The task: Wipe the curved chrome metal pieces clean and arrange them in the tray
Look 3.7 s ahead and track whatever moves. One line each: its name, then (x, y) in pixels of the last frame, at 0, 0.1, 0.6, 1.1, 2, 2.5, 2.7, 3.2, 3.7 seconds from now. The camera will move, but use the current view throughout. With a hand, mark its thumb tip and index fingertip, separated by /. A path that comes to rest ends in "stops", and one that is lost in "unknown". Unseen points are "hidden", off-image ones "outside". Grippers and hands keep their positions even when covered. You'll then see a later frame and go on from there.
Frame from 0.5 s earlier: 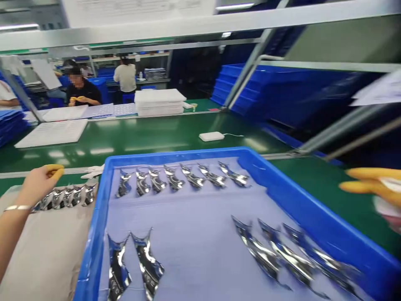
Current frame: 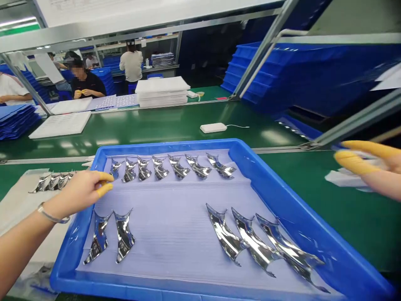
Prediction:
curved chrome metal piece: (124, 236) (124, 236) (122, 241) (171, 219) (189, 225) (190, 227) (188, 222) (190, 230) (196, 236)
left hand: (110, 186)/(111, 183) (119, 195)/(120, 193) (135, 209)/(128, 209) (170, 188)/(166, 193) (176, 187)/(174, 193) (175, 188)/(174, 192) (172, 183)/(171, 188) (175, 189)/(175, 194) (177, 192)/(185, 192)

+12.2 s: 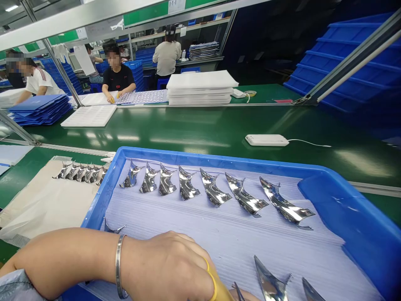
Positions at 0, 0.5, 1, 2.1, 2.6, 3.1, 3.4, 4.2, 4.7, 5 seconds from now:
curved chrome metal piece: (239, 293) (243, 298) (243, 292) outside outside outside outside (240, 299) outside (240, 285)
left hand: outside outside (241, 275)/(228, 288) outside (230, 295)/outside (232, 288)/outside (244, 286)/(232, 292) (245, 300)/outside outside (231, 262)/(229, 284)

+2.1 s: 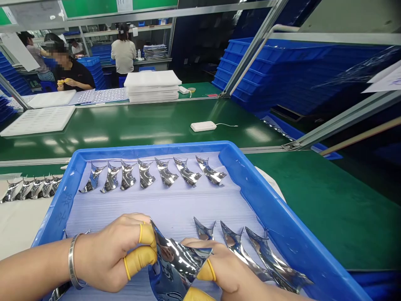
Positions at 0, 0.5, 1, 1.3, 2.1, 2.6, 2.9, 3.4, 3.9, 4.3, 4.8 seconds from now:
curved chrome metal piece: (174, 266) (171, 258) (168, 257) (167, 249) (162, 248) (165, 252) (161, 238) (161, 239) (162, 237) (160, 239) (162, 241)
left hand: (158, 256)/(163, 265) (157, 248)/(161, 259) (157, 243)/(160, 252) (160, 238)/(158, 246) (159, 247)/(160, 256) (164, 247)/(158, 260) (155, 224)/(154, 241) (161, 230)/(159, 233) (155, 222)/(150, 234) (152, 262)/(152, 268) (153, 260)/(150, 268)

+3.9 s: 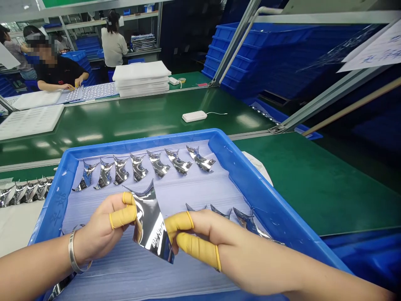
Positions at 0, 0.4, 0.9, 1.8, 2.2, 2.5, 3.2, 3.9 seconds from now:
curved chrome metal piece: (151, 222) (151, 226) (152, 227) (149, 228) (151, 227) (152, 231) stops
left hand: (143, 209)/(140, 221) (143, 247)/(142, 252) (145, 245)/(141, 252) (144, 210)/(137, 225) (143, 224)/(139, 233) (148, 241)/(147, 249) (148, 246)/(146, 255) (147, 244)/(146, 245)
right hand: (172, 238)/(163, 255) (169, 238)/(156, 247) (171, 236)/(158, 248) (163, 240)/(162, 256) (165, 239)/(162, 253) (164, 241)/(158, 254) (162, 240)/(156, 253) (164, 241)/(155, 247)

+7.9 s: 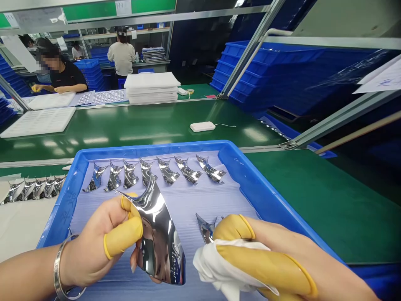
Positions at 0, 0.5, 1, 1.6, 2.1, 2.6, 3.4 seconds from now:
curved chrome metal piece: (158, 234) (162, 222) (165, 234) (178, 273) (176, 261) (166, 244) (162, 264)
white wiping cloth: hidden (175, 254) (179, 240) (184, 225) (201, 191) (205, 187) hidden
left hand: (152, 227)/(149, 258) (171, 232)/(157, 246) (157, 227)/(156, 256) (179, 265)/(163, 271) (179, 252)/(173, 291) (163, 234)/(158, 251) (156, 252)/(158, 260)

